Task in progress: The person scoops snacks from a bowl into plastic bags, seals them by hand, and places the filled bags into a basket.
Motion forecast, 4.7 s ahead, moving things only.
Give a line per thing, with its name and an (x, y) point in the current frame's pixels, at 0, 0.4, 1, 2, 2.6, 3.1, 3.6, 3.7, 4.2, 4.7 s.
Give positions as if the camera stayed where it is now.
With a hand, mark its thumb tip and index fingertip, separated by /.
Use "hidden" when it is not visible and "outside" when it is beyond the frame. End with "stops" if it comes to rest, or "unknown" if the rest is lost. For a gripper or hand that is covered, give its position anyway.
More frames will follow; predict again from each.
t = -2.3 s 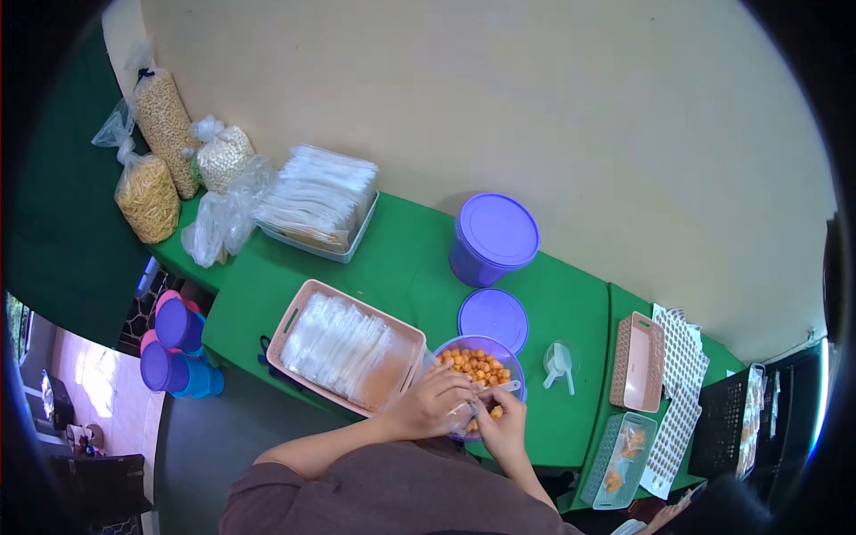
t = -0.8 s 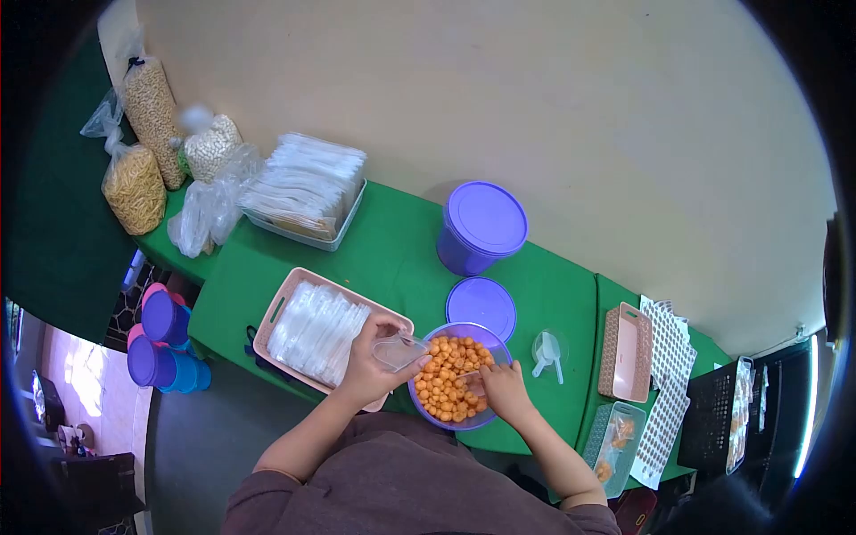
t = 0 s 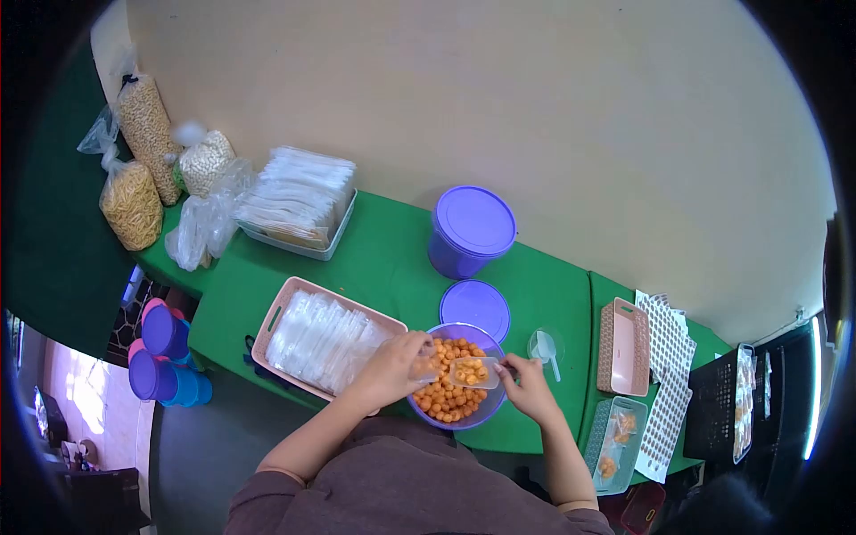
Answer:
clear plastic scoop: (477, 372) (488, 379) (474, 371) (491, 367) (503, 363) hidden hidden hidden (468, 386) (468, 386)
clear zip bag: (421, 368) (407, 375) (410, 345) (413, 375) (433, 366) (437, 405) (450, 395) (450, 395) (621, 431) (625, 430)
left hand: (430, 380)/(429, 347) (459, 397)/(465, 361) (434, 345)/(413, 318) (459, 387)/(456, 349) (457, 371)/(448, 332) (446, 372)/(474, 352) (449, 363)/(456, 359) (448, 363)/(458, 361) (362, 350)/(356, 342) (375, 326)/(367, 317)
right hand: (497, 370)/(500, 371) (503, 377)/(510, 373) (482, 365)/(490, 362) (506, 365)/(512, 351) (522, 363)/(525, 352) (470, 374)/(462, 364) (476, 367)/(470, 365) (485, 371)/(476, 370) (634, 412)/(640, 413) (586, 359)/(601, 350)

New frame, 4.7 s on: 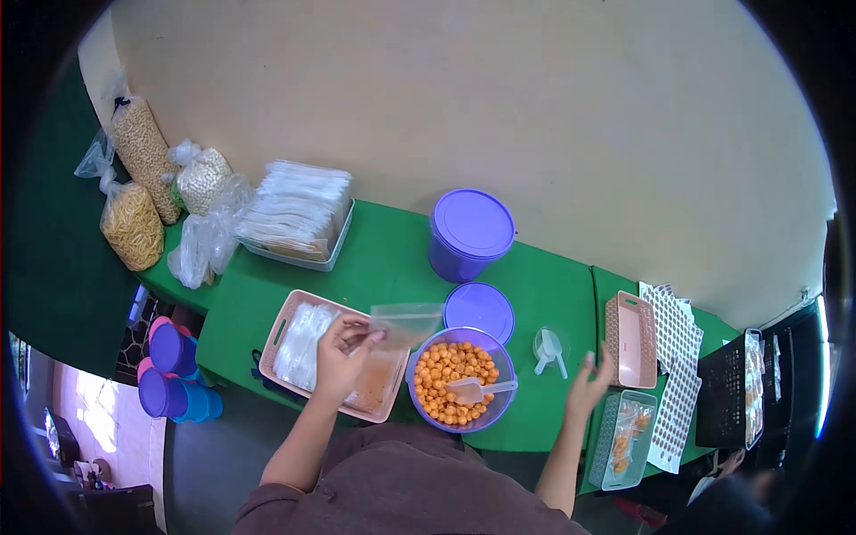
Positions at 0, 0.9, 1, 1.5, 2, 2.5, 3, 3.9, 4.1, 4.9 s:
clear plastic scoop: (473, 391) (473, 391) (473, 391) (473, 391) (473, 391) (473, 391) (473, 391) (482, 362) (459, 355) (475, 376)
clear zip bag: (404, 325) (437, 346) (431, 354) (420, 380) (413, 376) (417, 390) (391, 376) (389, 361) (397, 366) (404, 378)
left hand: (377, 335)/(369, 327) (449, 411)/(457, 384) (454, 418)/(461, 385) (436, 397)/(442, 362) (440, 395)/(434, 361) (447, 406)/(436, 381) (431, 392)/(404, 357) (410, 379)/(400, 337) (416, 385)/(408, 340) (441, 395)/(447, 354)
right hand: (590, 356)/(605, 346) (474, 386)/(468, 379) (467, 391)/(463, 385) (469, 391)/(471, 400) (445, 407)/(443, 397) (443, 402)/(456, 406) (460, 379)/(455, 355) (499, 374)/(503, 368) (472, 362)/(473, 358) (499, 377)/(501, 383)

